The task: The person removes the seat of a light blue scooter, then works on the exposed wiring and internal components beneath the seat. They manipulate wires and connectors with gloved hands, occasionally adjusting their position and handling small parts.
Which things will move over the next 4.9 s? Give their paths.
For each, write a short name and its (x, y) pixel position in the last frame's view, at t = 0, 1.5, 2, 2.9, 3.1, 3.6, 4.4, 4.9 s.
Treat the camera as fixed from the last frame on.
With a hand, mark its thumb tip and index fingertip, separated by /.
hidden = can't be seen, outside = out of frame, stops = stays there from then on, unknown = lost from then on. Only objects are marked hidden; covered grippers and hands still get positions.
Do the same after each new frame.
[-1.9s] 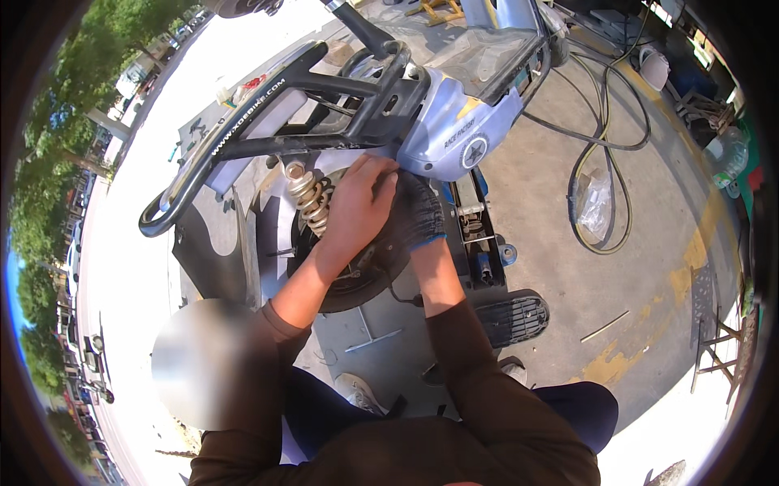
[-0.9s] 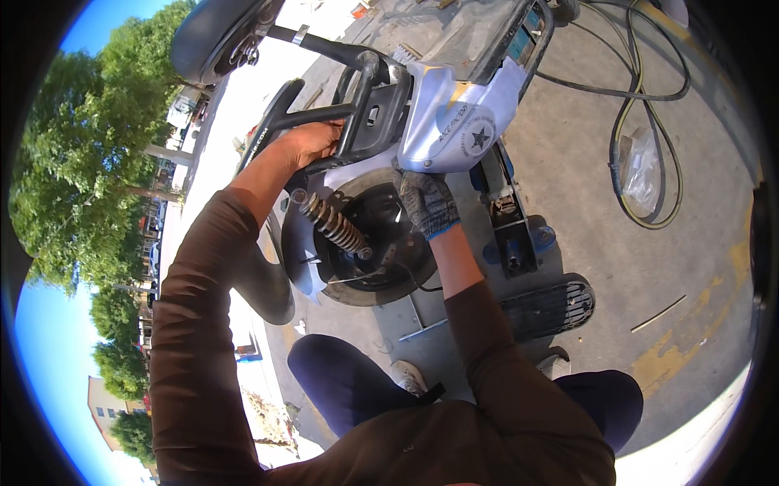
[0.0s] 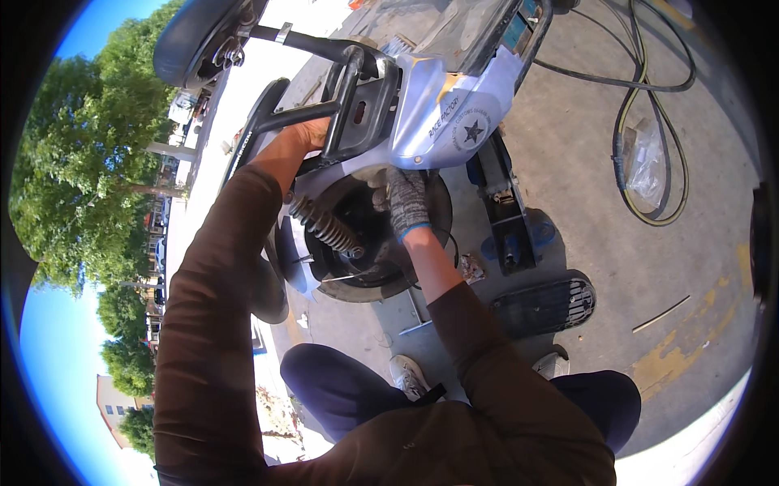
black cable with white plugs: (382, 177) (392, 152) (406, 157) (428, 197) (428, 194) (438, 193) hidden hidden
right hand: (392, 166)/(385, 169) (397, 160)/(394, 148) (421, 183)/(429, 175) (437, 167)/(440, 165) (437, 175)/(441, 173) (447, 175)/(452, 167) (362, 94)/(373, 82) (357, 70)/(350, 77)

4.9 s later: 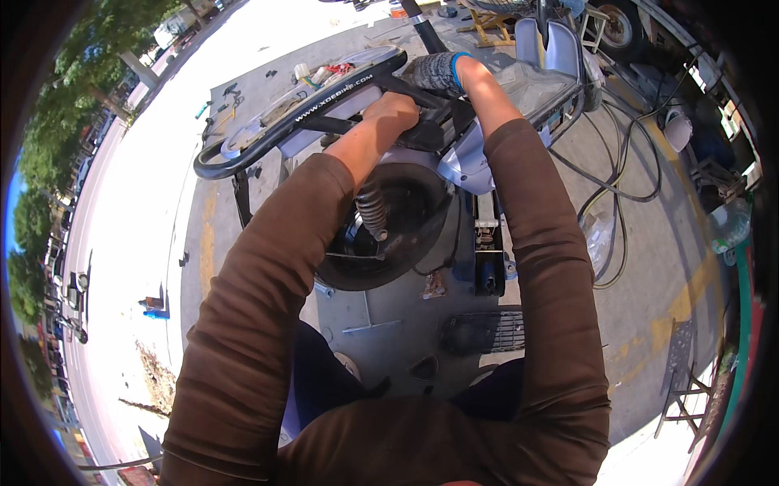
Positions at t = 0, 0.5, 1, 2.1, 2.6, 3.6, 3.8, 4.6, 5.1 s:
black cable with white plugs: hidden hidden (429, 44) (366, 31) (381, 25) (430, 40) (430, 45) hidden hidden
left hand: (410, 110)/(406, 108) (415, 110)/(412, 110) (410, 51)/(407, 18) (357, 24)/(358, 19) (379, 22)/(376, 14) (404, 243)/(462, 216) (413, 267)/(469, 243) (318, 86)/(305, 68) (214, 61)/(218, 46)
right hand: (427, 80)/(413, 81) (414, 54)/(409, 47) (442, 16)/(432, 12) (446, 211)/(445, 203) (453, 215)/(455, 215) (413, 53)/(416, 51) (420, 54)/(427, 45) (416, 38)/(418, 42) (417, 49)/(422, 53)

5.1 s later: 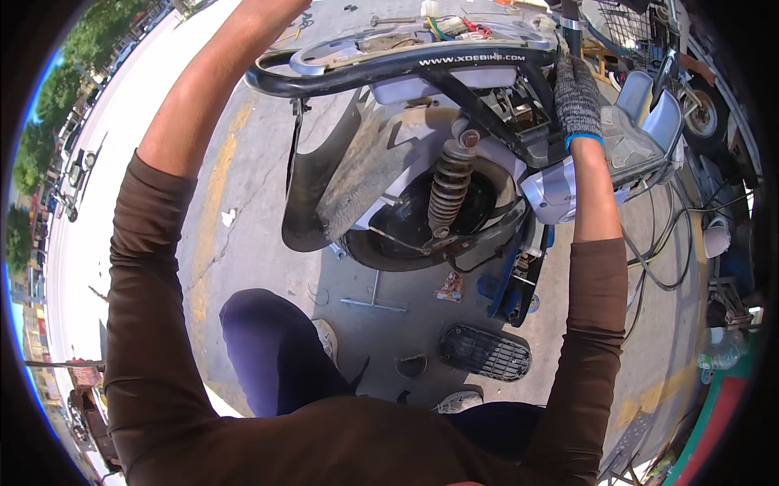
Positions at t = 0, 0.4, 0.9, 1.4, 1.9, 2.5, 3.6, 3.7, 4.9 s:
black cable with white plugs: hidden (588, 58) (537, 52) (537, 73) (536, 103) (533, 116) (547, 106) stops
left hand: outside (297, 152)/(303, 153) (295, 182)/(300, 180) outside (531, 61)/(509, 34) (495, 291)/(503, 282) (442, 345)/(443, 343) (433, 337)/(432, 338) (522, 368)/(556, 349)
right hand: (563, 58)/(560, 63) (591, 74)/(593, 74) (543, 56)/(542, 67) (523, 62)/(529, 51) (557, 155)/(560, 133) (568, 191)/(560, 166) (638, 330)/(645, 320) (631, 352)/(638, 343) (595, 465)/(609, 461)

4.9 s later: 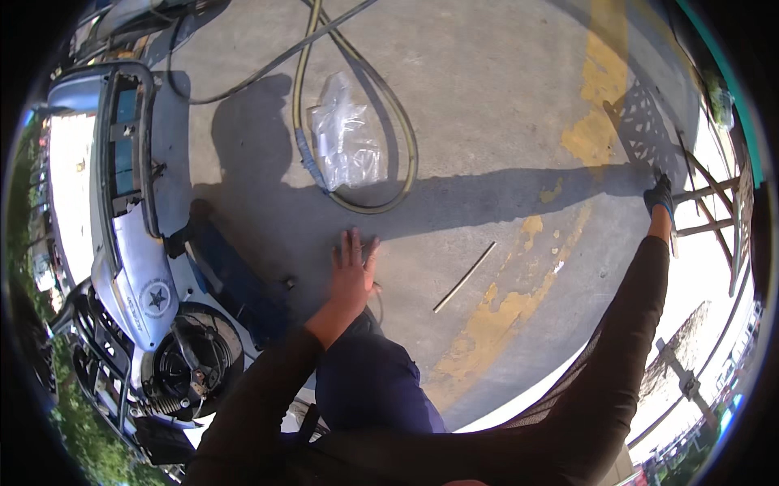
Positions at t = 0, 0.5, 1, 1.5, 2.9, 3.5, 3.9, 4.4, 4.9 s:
wooden folding stool: (712, 209) (715, 205) (712, 233) (638, 343) (485, 447) (398, 450) (350, 445) stops
left hand: (379, 290)/(375, 238) (393, 282)/(389, 232) (393, 284)/(390, 232) (379, 296)/(362, 260) (254, 440)/(262, 427) (271, 412)/(279, 407) (257, 418)/(264, 413) (238, 433)/(242, 424) (257, 454)/(258, 453)
right hand: (651, 193)/(662, 168) (667, 203)/(670, 188) (654, 253)/(656, 234) (566, 354)/(573, 332) (514, 394)/(525, 385) (350, 461)/(359, 449) outside outside (410, 402)/(420, 394)

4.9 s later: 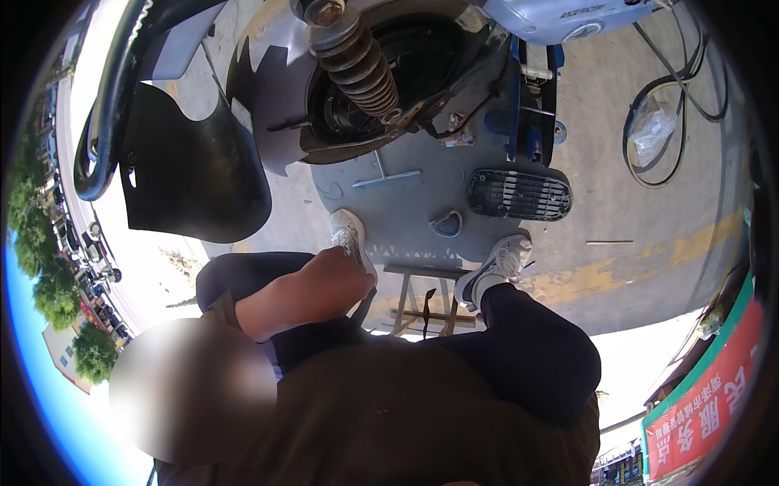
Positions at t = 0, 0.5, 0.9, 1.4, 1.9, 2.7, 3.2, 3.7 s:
wooden folding stool: (424, 304) (409, 310) (409, 310) (409, 310) (396, 312) (391, 269) (376, 269) (347, 270)
left hand: (354, 286)/(355, 284) (364, 261)/(357, 249) (365, 208)/(365, 200) (351, 249)/(349, 237) (345, 250)/(336, 242) (316, 244)/(317, 240) (305, 246)/(306, 243) (321, 237)/(323, 232)
right hand: (476, 291)/(482, 289) (590, 201)/(590, 190) (417, 248)/(420, 231) (390, 256)/(399, 247) (402, 276)/(407, 273) (362, 254)/(359, 257) (360, 251)/(357, 252) (400, 219)/(400, 216)

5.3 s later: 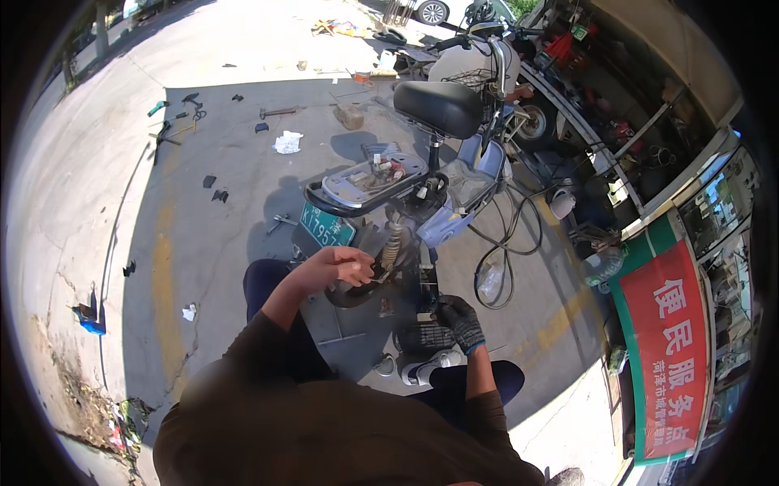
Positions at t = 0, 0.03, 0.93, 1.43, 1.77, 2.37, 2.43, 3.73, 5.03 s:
left hand: (360, 268)/(372, 266) (361, 260)/(373, 257) (376, 187)/(378, 175) (370, 188)/(370, 177) (370, 177)/(368, 166) (363, 176)/(362, 167) (364, 176)/(361, 167) (367, 176)/(366, 172) (349, 174)/(349, 169)
right hand: (444, 309)/(441, 302) (442, 306)/(438, 299) (430, 166)/(425, 158) (391, 174)/(382, 170) (394, 159)/(388, 155) (398, 168)/(386, 159) (394, 184)/(380, 174) (427, 172)/(423, 162) (423, 171)/(421, 165)

